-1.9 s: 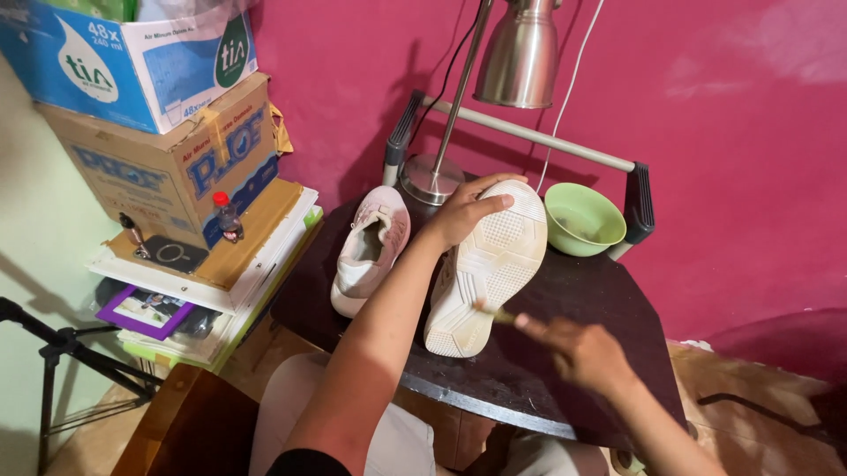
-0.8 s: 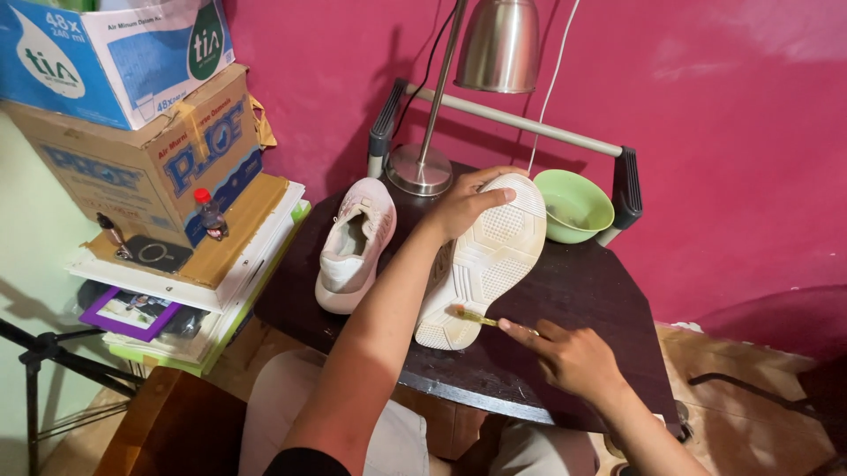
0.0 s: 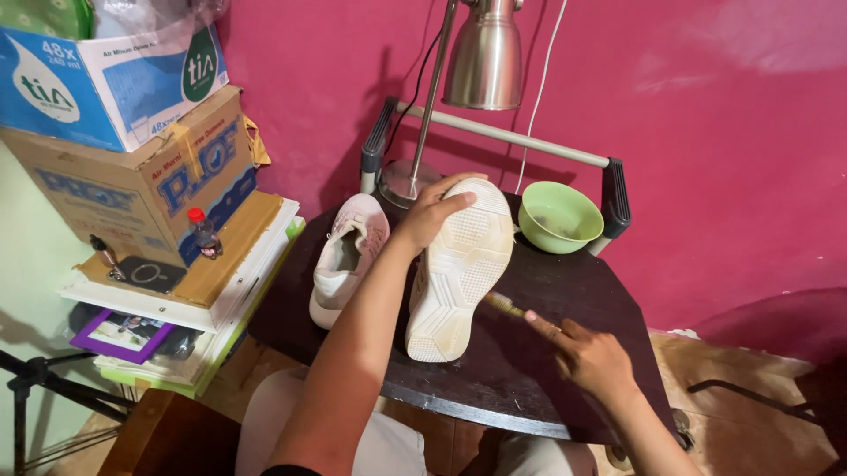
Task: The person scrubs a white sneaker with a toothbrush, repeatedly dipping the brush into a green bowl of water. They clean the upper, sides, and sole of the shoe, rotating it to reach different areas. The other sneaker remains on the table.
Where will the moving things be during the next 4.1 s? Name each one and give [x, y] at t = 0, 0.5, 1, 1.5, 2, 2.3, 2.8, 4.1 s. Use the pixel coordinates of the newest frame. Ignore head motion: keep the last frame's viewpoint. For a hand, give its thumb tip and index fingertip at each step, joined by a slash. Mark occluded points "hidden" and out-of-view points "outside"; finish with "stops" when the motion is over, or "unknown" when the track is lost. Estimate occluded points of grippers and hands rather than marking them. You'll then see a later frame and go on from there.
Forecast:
white sneaker with stained sole: [459, 270] [469, 273] [490, 286] [500, 290] [489, 287] [487, 287] [499, 291] [477, 278]
yellow toothbrush: [525, 315] [540, 312] [539, 317] [545, 317] [523, 331] [516, 338] [466, 374] [473, 361]
left hand: [475, 198]/[487, 179] [490, 204]/[503, 185] [529, 228]/[545, 210] [543, 236]/[558, 215] [525, 230]/[541, 211] [521, 231]/[537, 212] [532, 238]/[551, 218] [499, 214]/[515, 192]
right hand: [561, 348]/[530, 315] [571, 351]/[547, 312] [569, 354]/[546, 322] [568, 354]/[548, 327] [562, 360]/[542, 328] [549, 368]/[521, 344] [516, 392]/[480, 370] [518, 390]/[486, 358]

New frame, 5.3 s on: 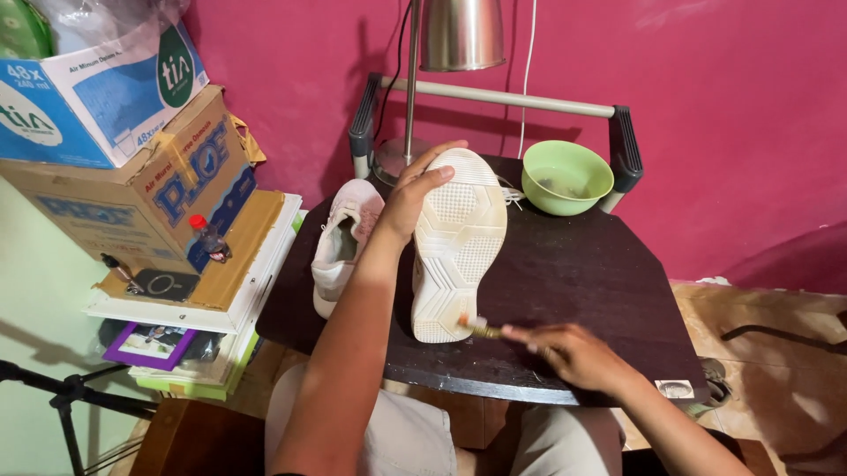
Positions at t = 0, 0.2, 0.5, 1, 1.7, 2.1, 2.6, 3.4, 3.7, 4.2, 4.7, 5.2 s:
white sneaker with stained sole: [457, 246] [452, 245] [450, 244] [455, 245] [464, 246] [456, 245] [465, 247] [468, 241] stops
yellow toothbrush: [503, 333] [500, 338] [498, 347] [495, 336] [475, 328] [471, 346] [492, 341] [506, 336] [480, 346] [475, 345] [492, 350] [487, 289]
left hand: [451, 172]/[465, 146] [442, 169]/[454, 141] [439, 167]/[449, 136] [447, 169]/[456, 137] [468, 176]/[479, 149] [458, 175]/[470, 147] [471, 179]/[484, 151] [472, 175]/[484, 149] [479, 172]/[490, 147] stops
right hand: [537, 353]/[506, 341] [523, 349]/[499, 333] [522, 350]/[506, 344] [517, 346]/[505, 342] [498, 343]/[485, 320] [497, 360]/[481, 339] [501, 360]/[496, 357] [510, 356]/[508, 344] [493, 353]/[484, 344] [490, 351]/[486, 348] [507, 357]/[502, 348] [515, 288]/[505, 286]

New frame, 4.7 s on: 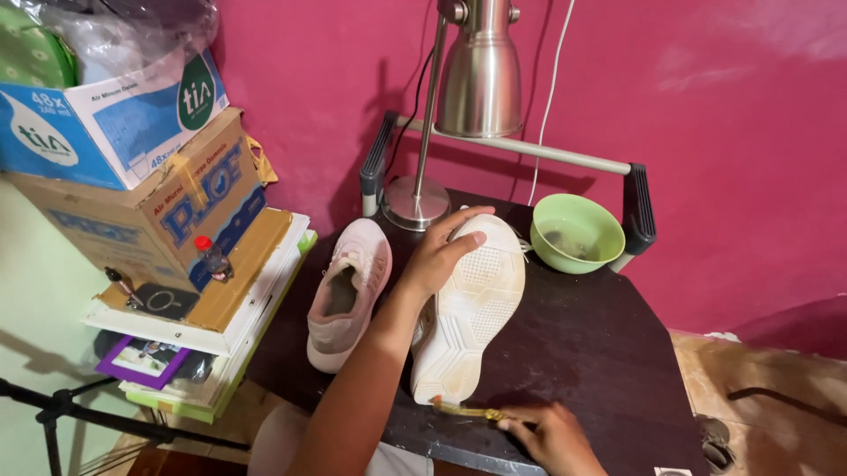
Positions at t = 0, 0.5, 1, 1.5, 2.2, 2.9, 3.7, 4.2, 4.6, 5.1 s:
white sneaker with stained sole: [468, 308] [469, 310] [467, 311] [467, 315] [453, 343] [467, 369] [437, 352] [485, 373] [526, 441] [507, 456]
yellow toothbrush: [486, 414] [486, 354] [512, 334] [482, 359] [505, 355] [464, 386] [494, 360] [579, 358] [614, 343] [606, 366]
left hand: [482, 234]/[493, 210] [484, 238]/[496, 213] [481, 238]/[492, 213] [478, 243]/[489, 216] [449, 262]/[473, 242] [447, 314]/[491, 269] [423, 310]/[422, 259] [475, 362]/[486, 295] [514, 409]/[528, 324] [482, 437]/[511, 342]
right hand: [501, 423]/[497, 412] [515, 358]/[505, 351] [512, 362]/[503, 352] [509, 364]/[502, 351] [493, 384]/[486, 367] [464, 403]/[452, 393] [505, 384]/[498, 371] [544, 388]/[560, 389] [556, 396]/[576, 379] [536, 422]/[562, 407]

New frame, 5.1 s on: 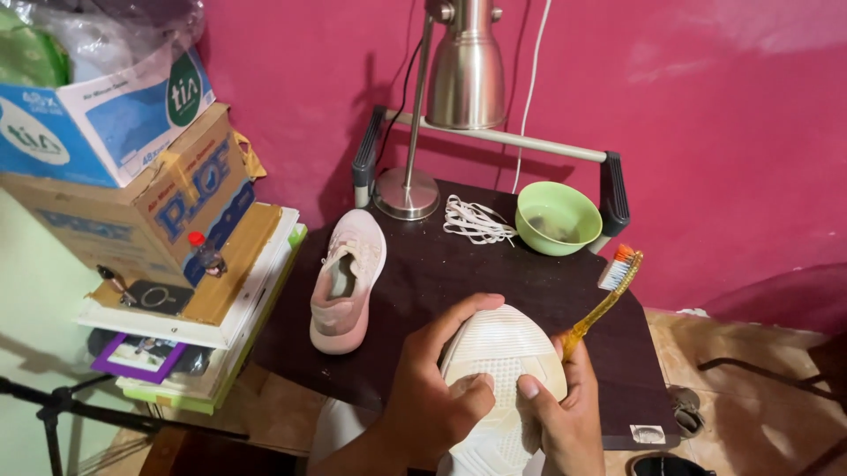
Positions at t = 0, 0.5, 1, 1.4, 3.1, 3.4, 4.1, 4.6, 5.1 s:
white sneaker with stained sole: [500, 403] [508, 437] [505, 453] [466, 366] [460, 339] [455, 343] [477, 352] [521, 399] [495, 313]
yellow toothbrush: [582, 327] [587, 347] [582, 354] [578, 317] [427, 265] [425, 270] [445, 273] [505, 301] [521, 332]
left hand: [480, 384]/[501, 306] [484, 421]/[509, 338] [481, 443]/[510, 355] [444, 352]/[464, 284] [457, 307]/[488, 270] [452, 313]/[485, 274] [483, 309]/[506, 273] [541, 363]/[565, 322] [502, 235]/[525, 229]
right hand: [524, 376]/[546, 365] [535, 419]/[543, 381] [530, 424]/[535, 380] [561, 344]/[551, 351] unknown

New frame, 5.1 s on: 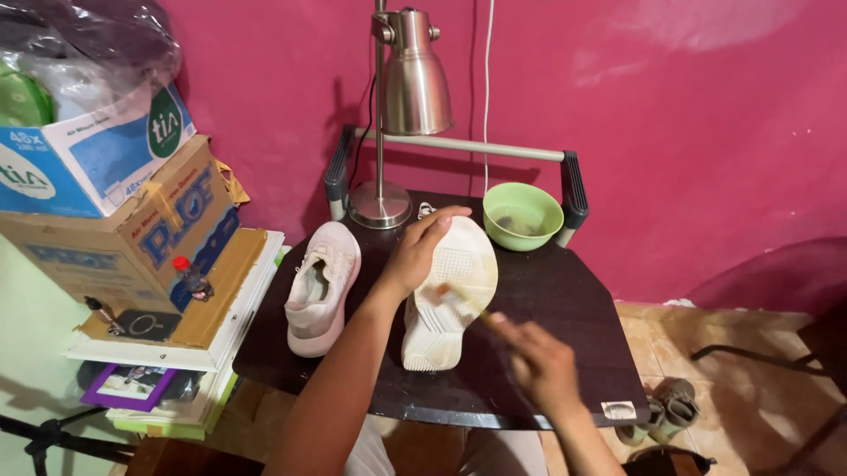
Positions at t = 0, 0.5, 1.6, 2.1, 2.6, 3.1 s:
yellow toothbrush: [482, 313] [475, 303] hidden hidden hidden [469, 206]
left hand: [446, 219]/[469, 213] [432, 207]/[454, 200] [438, 212]/[455, 204] [453, 216]/[469, 206] [450, 223]/[469, 212] [418, 231]/[437, 221]
right hand: [520, 342]/[504, 312] [510, 320]/[488, 310] unknown

